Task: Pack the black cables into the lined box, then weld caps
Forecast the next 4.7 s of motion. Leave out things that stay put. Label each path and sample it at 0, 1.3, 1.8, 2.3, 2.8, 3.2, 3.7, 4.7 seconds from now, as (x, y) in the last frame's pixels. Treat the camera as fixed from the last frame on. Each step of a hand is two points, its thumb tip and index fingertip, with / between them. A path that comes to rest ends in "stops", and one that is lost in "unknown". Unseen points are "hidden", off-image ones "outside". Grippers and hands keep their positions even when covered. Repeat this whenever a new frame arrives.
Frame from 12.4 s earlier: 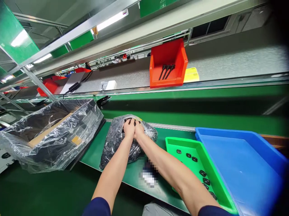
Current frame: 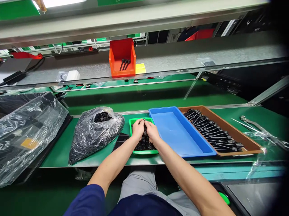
small handful of black caps: hidden hidden hidden hidden hidden hidden (106, 119) (139, 124)
left hand: (143, 120)/(144, 118) (138, 127)/(140, 127) (133, 125)/(135, 124) (112, 119)/(110, 117) (112, 120)/(109, 117) (106, 114)/(105, 114) (107, 123)/(109, 123) (141, 124)/(143, 124)
right hand: (145, 121)/(142, 121) (136, 137)/(137, 128) (138, 135)/(137, 128) (144, 141)/(141, 136) (149, 141)/(145, 137) (153, 144)/(149, 140) (153, 142)/(149, 139) (143, 134)/(144, 126)

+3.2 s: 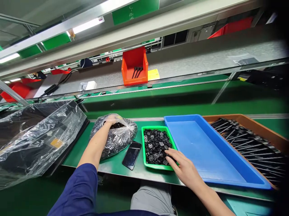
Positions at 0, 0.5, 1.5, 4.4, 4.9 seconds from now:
small handful of black caps: hidden (119, 126) (153, 133) hidden hidden
left hand: (119, 120)/(117, 120) (119, 130)/(121, 129) (154, 133)/(157, 133) outside outside
right hand: (168, 158)/(164, 153) (168, 156)/(164, 152) (157, 145)/(158, 136) unknown

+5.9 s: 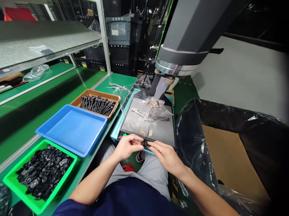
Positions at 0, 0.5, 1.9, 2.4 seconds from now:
short black cable with flat head: (147, 145) (144, 148) (170, 126) (168, 124)
single black cap: (144, 143) (142, 146) (169, 118) (168, 115)
left hand: (144, 148)/(143, 141) (142, 150)/(143, 143) (136, 131)/(135, 131) (137, 131)/(141, 124)
right hand: (151, 147)/(144, 144) (146, 150)/(142, 150) (171, 117)/(169, 115) (172, 115)/(170, 112)

